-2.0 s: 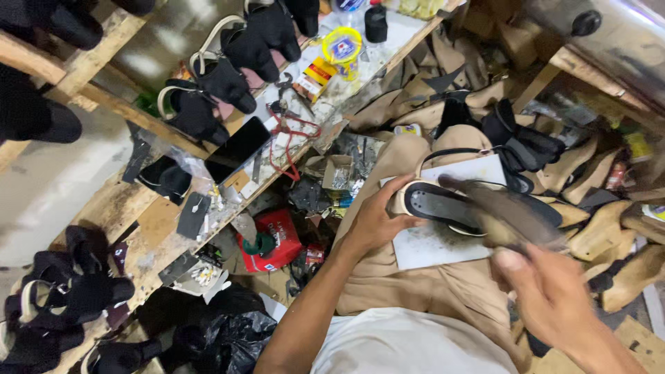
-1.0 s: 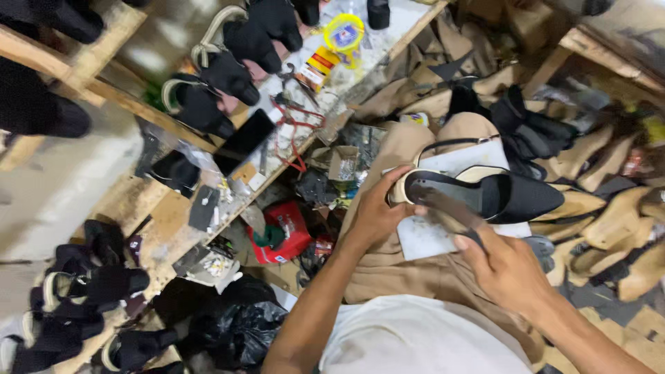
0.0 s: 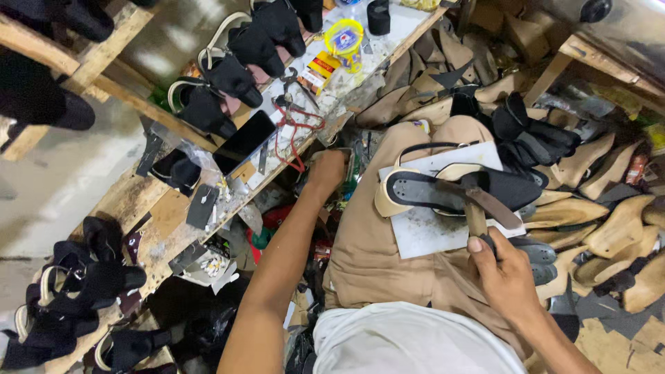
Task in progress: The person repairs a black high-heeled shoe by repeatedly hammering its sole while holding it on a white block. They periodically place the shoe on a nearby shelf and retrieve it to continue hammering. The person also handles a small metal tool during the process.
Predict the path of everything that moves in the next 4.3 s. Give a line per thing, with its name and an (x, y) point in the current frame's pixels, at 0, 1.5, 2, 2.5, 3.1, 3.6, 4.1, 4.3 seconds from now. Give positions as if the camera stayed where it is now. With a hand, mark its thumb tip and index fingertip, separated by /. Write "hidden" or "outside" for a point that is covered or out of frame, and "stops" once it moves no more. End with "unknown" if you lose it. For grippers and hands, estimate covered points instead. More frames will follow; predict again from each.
black high-heeled shoe with ankle strap: (457, 190) (457, 190) (473, 199) (468, 196) (474, 195) (475, 187) (473, 179) (473, 179)
cobbler's hammer with black grip: (477, 223) (474, 212) (461, 221) (451, 242) (463, 232) (465, 232) (476, 232) (495, 227)
left hand: (342, 164)/(343, 162) (345, 187)/(337, 173) (409, 205)/(415, 184) (409, 208)/(413, 177) (422, 217)/(415, 157) (427, 210)/(413, 149) (383, 183)/(372, 148) (347, 164)/(346, 163)
right hand: (473, 240)/(477, 256) (468, 229)/(469, 245) (462, 243)/(464, 245) (454, 264)/(457, 248) (477, 254)/(475, 247) (498, 249)/(494, 256) (479, 246)/(473, 240) (499, 246)/(482, 256)

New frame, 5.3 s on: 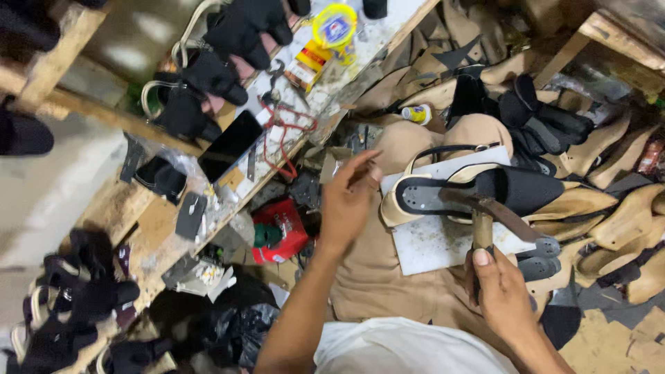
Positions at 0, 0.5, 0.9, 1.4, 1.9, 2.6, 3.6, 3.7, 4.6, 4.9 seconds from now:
black high-heeled shoe with ankle strap: (471, 192) (477, 195) (476, 198) (477, 200) (471, 199) (474, 200) (466, 199) (464, 201) (441, 186) (445, 188)
cobbler's hammer with black grip: (482, 235) (498, 250) (508, 256) (502, 259) (462, 232) (595, 305) (397, 288) stops
left hand: (381, 177)/(379, 162) (421, 201)/(426, 172) (421, 206)/(421, 162) (417, 205)/(407, 155) (423, 231)/(385, 153) (420, 229)/(385, 149) (386, 191)/(382, 166) (402, 204)/(412, 183) (415, 207)/(401, 151) (426, 178)/(395, 113)
right hand: (483, 253)/(473, 273) (493, 270)/(485, 270) (503, 266)/(496, 260) (484, 257)/(478, 247) (484, 252)/(479, 265) (473, 248)/(479, 257) (412, 226)/(419, 189) (412, 222)/(423, 186) (489, 196)/(487, 170) (537, 213)/(537, 196)

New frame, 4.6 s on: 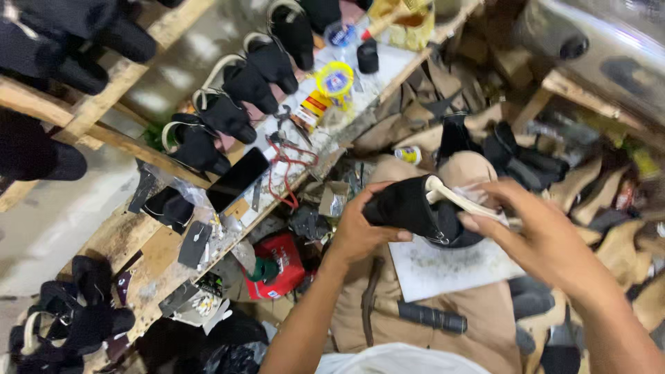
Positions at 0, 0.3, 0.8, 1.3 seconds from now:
black high-heeled shoe with ankle strap: (431, 213) (434, 214) (390, 220) (370, 206)
left hand: (409, 234)/(396, 184) (418, 204)/(390, 150) (366, 180)/(354, 143) (330, 167)/(318, 138)
right hand: (474, 223)/(471, 200) (515, 237)/(515, 222) (417, 201)/(422, 187) (389, 192)/(391, 178)

